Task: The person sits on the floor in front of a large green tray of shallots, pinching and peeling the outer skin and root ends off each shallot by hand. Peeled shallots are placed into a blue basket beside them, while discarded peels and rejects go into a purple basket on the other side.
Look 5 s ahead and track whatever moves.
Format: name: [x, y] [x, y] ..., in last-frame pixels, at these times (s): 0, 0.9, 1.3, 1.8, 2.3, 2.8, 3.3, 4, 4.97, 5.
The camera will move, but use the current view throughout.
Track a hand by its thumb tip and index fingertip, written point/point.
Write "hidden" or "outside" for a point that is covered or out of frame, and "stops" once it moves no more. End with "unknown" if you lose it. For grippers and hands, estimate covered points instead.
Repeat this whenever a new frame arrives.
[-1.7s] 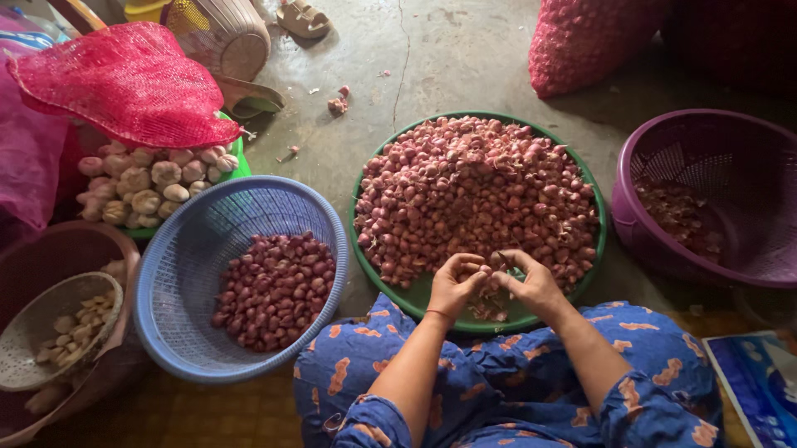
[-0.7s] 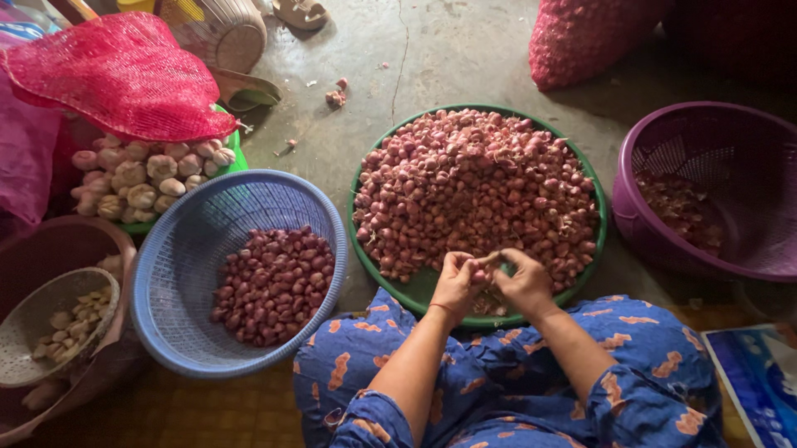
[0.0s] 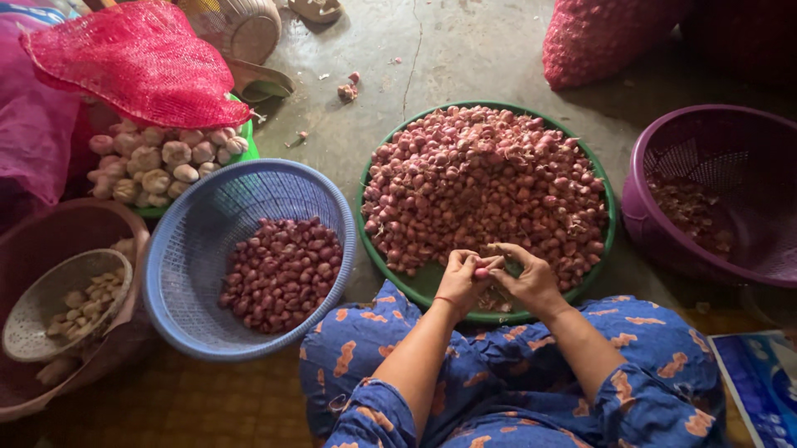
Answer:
small knife with green handle: [508, 264] [521, 249] [501, 247] [448, 225] [461, 225] [469, 236] [490, 248] [473, 244] stops
handful of shallot peels: [494, 300] [494, 300] [494, 300] [487, 290] [478, 295] [490, 295] [703, 201] hidden hidden hidden
left hand: [475, 252]/[477, 252] [427, 232]/[426, 227] [480, 245]/[472, 222] [460, 242]/[444, 237] [473, 244]/[455, 237] [477, 254]/[462, 245] [494, 269]/[486, 258] [482, 260]/[467, 252] stops
right hand: [491, 271]/[493, 247] [510, 254]/[507, 230] [504, 222]/[499, 191] [488, 298]/[494, 264] [472, 302]/[470, 278] [472, 296]/[485, 304] [703, 187]/[718, 199] [510, 254]/[506, 247] [575, 234]/[572, 226] [576, 232]/[571, 225]

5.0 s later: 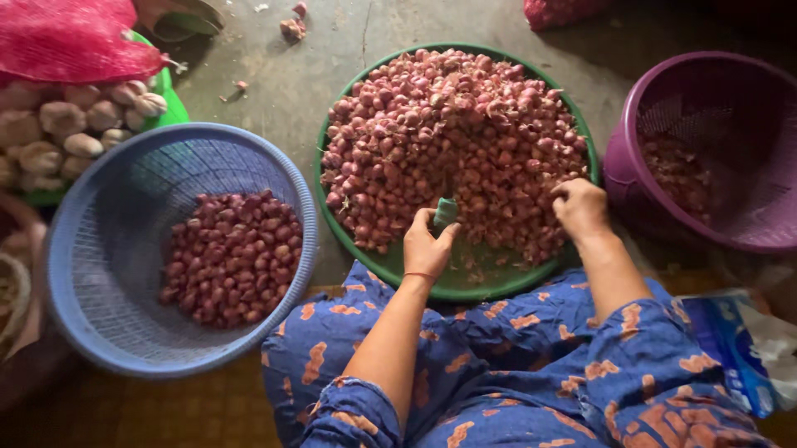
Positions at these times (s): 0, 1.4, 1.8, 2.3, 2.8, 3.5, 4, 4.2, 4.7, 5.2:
small knife with green handle: [446, 208] [442, 200] [496, 204] [466, 230] [480, 219] [493, 215] [479, 224] [481, 226] [484, 231] [488, 236]
small red shallot: hidden hidden hidden [447, 228] [453, 219] [454, 210] [451, 205] [454, 209] [461, 216] [459, 217]
left hand: [456, 223]/[440, 215] [453, 217]/[439, 207] [468, 233]/[448, 211] [446, 217]/[440, 216] [456, 212]/[455, 203] [452, 212]/[451, 199] [453, 212]/[456, 200] [451, 210]/[454, 209] [463, 217]/[461, 219] [462, 216]/[462, 220]
right hand: [552, 193]/[548, 185] [668, 149]/[695, 134] [478, 212]/[473, 204] [442, 229]/[455, 214] [458, 218]/[453, 210] [482, 220]/[477, 199] [481, 224]/[470, 203] [477, 225]/[462, 209] [475, 224]/[462, 217] [485, 212]/[470, 206]

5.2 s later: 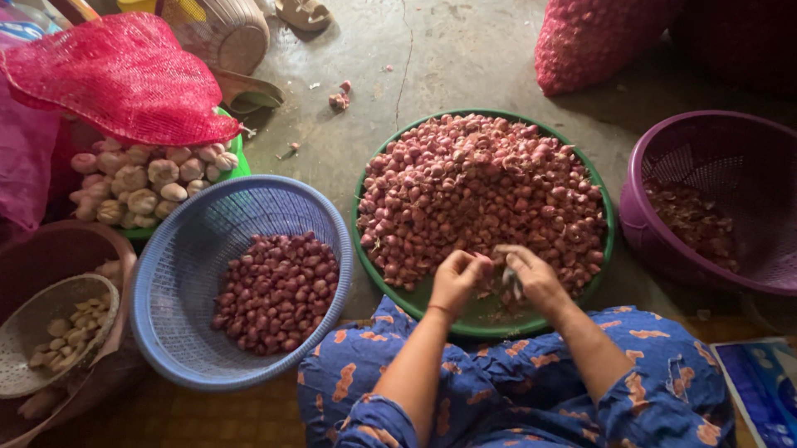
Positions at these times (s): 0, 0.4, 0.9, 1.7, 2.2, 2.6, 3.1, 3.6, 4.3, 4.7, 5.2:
small knife with green handle: [511, 279] [510, 267] [521, 260] [510, 273] [542, 256] hidden hidden hidden [506, 274] [508, 265] [493, 275]
small red shallot: [482, 260] [491, 266] [497, 268] [496, 263] hidden hidden hidden hidden hidden hidden hidden
small red shallot: hidden hidden hidden hidden hidden hidden [452, 251] [476, 258] [481, 255] [486, 263] [483, 255]
left hand: [485, 259]/[485, 263] [493, 265]/[492, 264] [494, 268]/[494, 263] [493, 261]/[490, 263] [462, 244]/[465, 240] [448, 238]/[453, 238] [463, 244]/[457, 237] [480, 256]/[476, 244] [480, 255]/[474, 249] [485, 258]/[486, 260] [481, 255]/[480, 253]
right hand: [507, 256]/[493, 250] [495, 278]/[500, 245] [501, 266]/[500, 264] [491, 282]/[487, 266] [521, 258]/[519, 245] [464, 294]/[467, 281] [458, 243]/[448, 224] [489, 262]/[476, 255] [505, 254]/[491, 247] [490, 267]/[487, 268] [495, 259]/[485, 250]

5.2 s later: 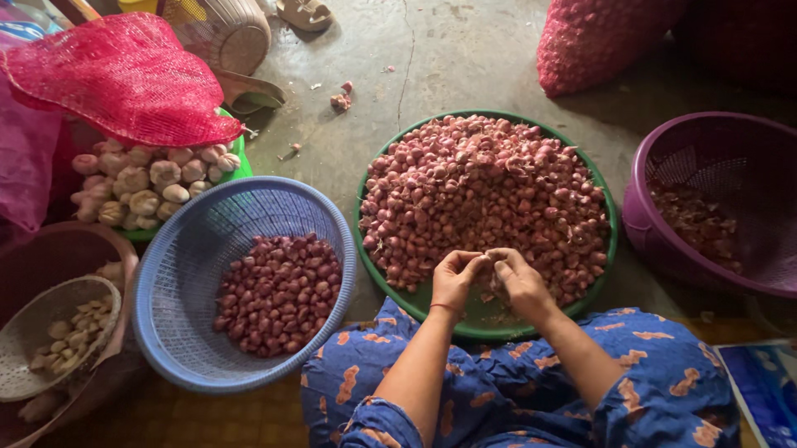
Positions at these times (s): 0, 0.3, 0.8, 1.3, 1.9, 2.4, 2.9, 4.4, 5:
small knife with green handle: [496, 276] [505, 278] [521, 280] [517, 266] [563, 285] outside [547, 262] [522, 270] [512, 280]
small red shallot: [486, 256] [490, 263] [489, 260] [499, 266] [545, 274] outside hidden hidden hidden
left hand: [483, 256]/[482, 254] [493, 263]/[490, 262] [485, 259]/[487, 251] [494, 268]/[495, 261] [515, 285]/[518, 276] [609, 320]/[614, 315] [457, 262]/[460, 257] [488, 265]/[483, 262] [494, 270]/[490, 261]
right hand: [498, 260]/[487, 251] [499, 262]/[493, 258] [516, 253]/[505, 252] [499, 267]/[499, 265] [545, 282]/[547, 273] outside [534, 263]/[532, 252] [503, 273]/[499, 257] [507, 267]/[497, 255]

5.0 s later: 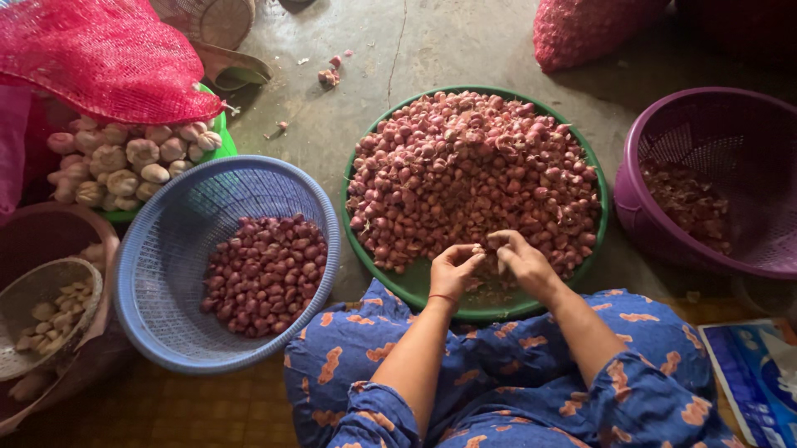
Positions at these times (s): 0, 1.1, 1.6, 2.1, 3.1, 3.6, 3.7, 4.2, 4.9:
small knife with green handle: [502, 261] [498, 263] [497, 263] [496, 261] [496, 259] [503, 261] [522, 251] [511, 252] [494, 254]
left hand: [485, 251]/[480, 243] [482, 254]/[474, 240] [479, 251]/[476, 241] [480, 254]/[473, 241] [477, 248]/[470, 245] [493, 258]/[484, 254] [471, 244]/[465, 239] [460, 241]/[457, 243] [474, 241]/[473, 247]
right hand: [497, 249]/[487, 236] [496, 256]/[483, 247] [496, 255]/[484, 247] [500, 255]/[488, 247] [491, 256]/[482, 242] [502, 243]/[496, 242] [519, 231]/[511, 240] [470, 275]/[466, 255] [469, 251]/[471, 248]

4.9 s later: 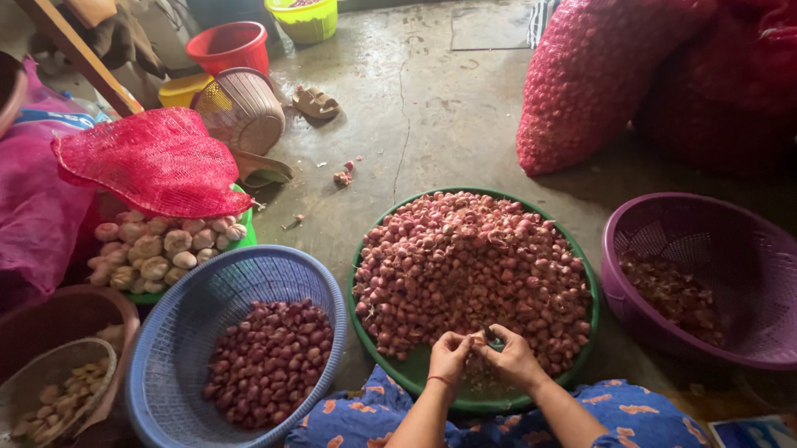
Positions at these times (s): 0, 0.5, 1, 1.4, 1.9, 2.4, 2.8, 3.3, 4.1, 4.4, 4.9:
small knife with green handle: [494, 341] [501, 338] [504, 338] [507, 338] [510, 338] [510, 341] [509, 343] [513, 336] [507, 344] [507, 349] [496, 344]
left hand: [475, 328]/[474, 334] [480, 328]/[474, 329] [483, 335]/[478, 334] [487, 345]/[483, 343] [486, 337]/[486, 334] [467, 320]/[472, 349] [492, 339]/[493, 333] [490, 339]/[487, 328] [491, 339]/[491, 343] [492, 343]/[490, 334] [488, 339]/[481, 332]
right hand: [470, 338]/[472, 335] [491, 324]/[483, 309] [491, 344]/[488, 336] [492, 344]/[491, 342] [489, 342]/[493, 315] [509, 356]/[505, 346] [488, 339]/[483, 336] [491, 335]/[490, 337] [487, 345]/[487, 342] [501, 331]/[493, 322] [497, 345]/[489, 331]

